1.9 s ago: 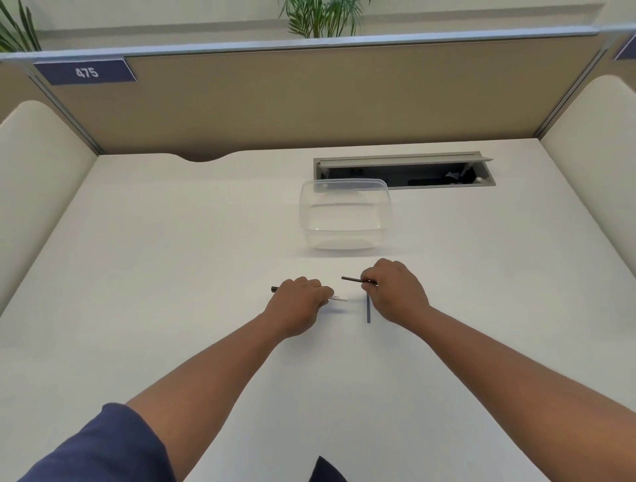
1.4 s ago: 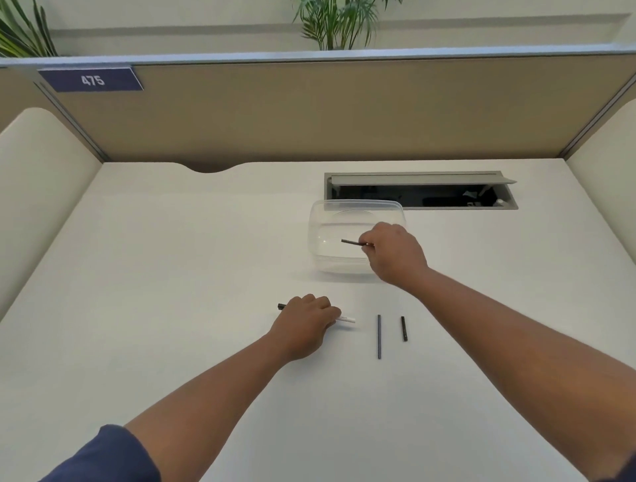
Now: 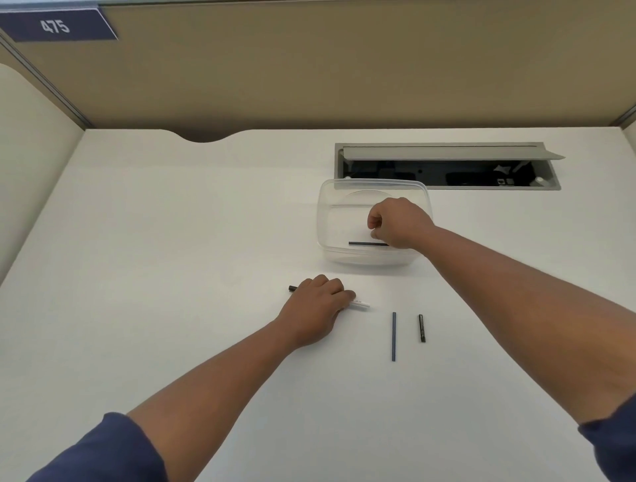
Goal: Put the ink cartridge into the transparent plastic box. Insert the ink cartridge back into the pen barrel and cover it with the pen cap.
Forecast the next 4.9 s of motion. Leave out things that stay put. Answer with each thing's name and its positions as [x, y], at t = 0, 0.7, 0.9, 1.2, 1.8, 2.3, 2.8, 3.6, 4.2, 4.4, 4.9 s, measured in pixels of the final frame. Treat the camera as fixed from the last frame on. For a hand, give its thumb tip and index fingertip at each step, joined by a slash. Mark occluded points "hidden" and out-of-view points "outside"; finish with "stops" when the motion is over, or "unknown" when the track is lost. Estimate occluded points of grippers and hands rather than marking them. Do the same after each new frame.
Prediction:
white pen barrel with black end: [330, 299] [325, 311] [323, 326] [321, 340] [320, 347] [317, 341] [317, 342] [332, 356] [340, 352] [343, 348] [348, 339]
blue ink cartridge: [394, 336] [394, 336] [394, 336] [394, 336] [387, 341] [378, 335] [378, 341] [380, 341] hidden hidden hidden
left hand: [338, 300]/[349, 295] [339, 316]/[346, 312] [337, 329]/[345, 325] [335, 344]/[345, 338] [335, 349]/[346, 343] [328, 340]/[335, 345] [328, 341]/[337, 346] [345, 353]/[349, 367] [356, 348]/[360, 356] [355, 345]/[360, 346] [353, 338]/[355, 347]
right hand: [376, 233]/[372, 230] [396, 285]/[392, 285] [405, 329]/[402, 329] [396, 352]/[408, 362] [403, 367]/[408, 375] [399, 361]/[397, 359] [402, 363]/[399, 363] [388, 355]/[390, 343] [385, 352]/[379, 343] [395, 347]/[390, 334] [427, 343]/[419, 336]

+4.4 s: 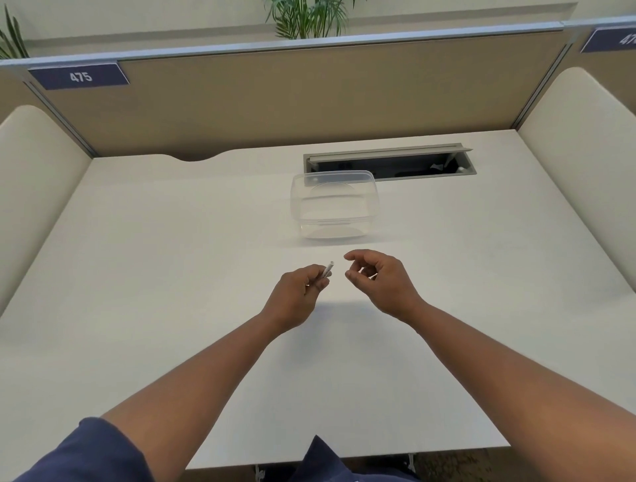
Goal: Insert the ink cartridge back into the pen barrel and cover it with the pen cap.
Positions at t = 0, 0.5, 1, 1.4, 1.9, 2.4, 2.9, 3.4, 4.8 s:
white pen barrel with black end: [315, 282] [318, 275] [319, 277] [318, 278] [315, 279] [310, 272] [309, 269] [307, 274] [315, 280]
black pen cap: [379, 275] [379, 275] [379, 275] [380, 277] [366, 273] [349, 258] [349, 258] [350, 263] [355, 273]
left hand: [324, 279]/[328, 280] [322, 275]/[323, 279] [319, 279]/[323, 282] [320, 278]/[322, 282] [321, 279]/[324, 283] [314, 272]/[326, 265] [316, 266]/[330, 256] [318, 269]/[331, 262] [330, 275]/[329, 289]
right hand: [352, 273]/[348, 264] [381, 280]/[375, 276] [384, 289]/[385, 284] [379, 287]/[388, 294] [374, 286]/[375, 285] [359, 265]/[356, 259] [360, 261]/[355, 259] [361, 264]/[356, 262] [355, 276]/[353, 275]

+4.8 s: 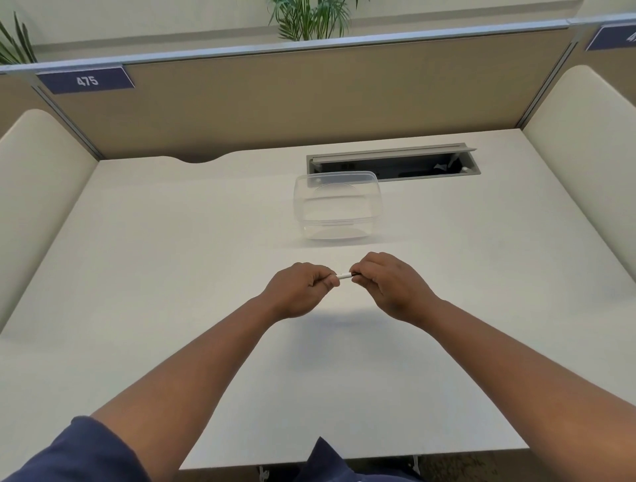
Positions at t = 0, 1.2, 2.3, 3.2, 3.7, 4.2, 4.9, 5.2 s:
white pen barrel with black end: [318, 281] [317, 282] [318, 289] [319, 288] [318, 291] [320, 293] [333, 288] [342, 276]
left hand: [333, 276]/[332, 290] [335, 278]/[329, 295] [337, 285]/[330, 302] [340, 286]/[331, 303] [334, 287]/[329, 306] [339, 289]/[330, 308] [347, 287]/[342, 297] [323, 277]/[323, 281]
right hand: [358, 277]/[356, 277] [364, 283]/[361, 294] [363, 291]/[358, 304] [365, 293]/[362, 303] [361, 284]/[357, 283] [364, 285]/[362, 290] [362, 285]/[361, 292] [377, 275]/[374, 282]

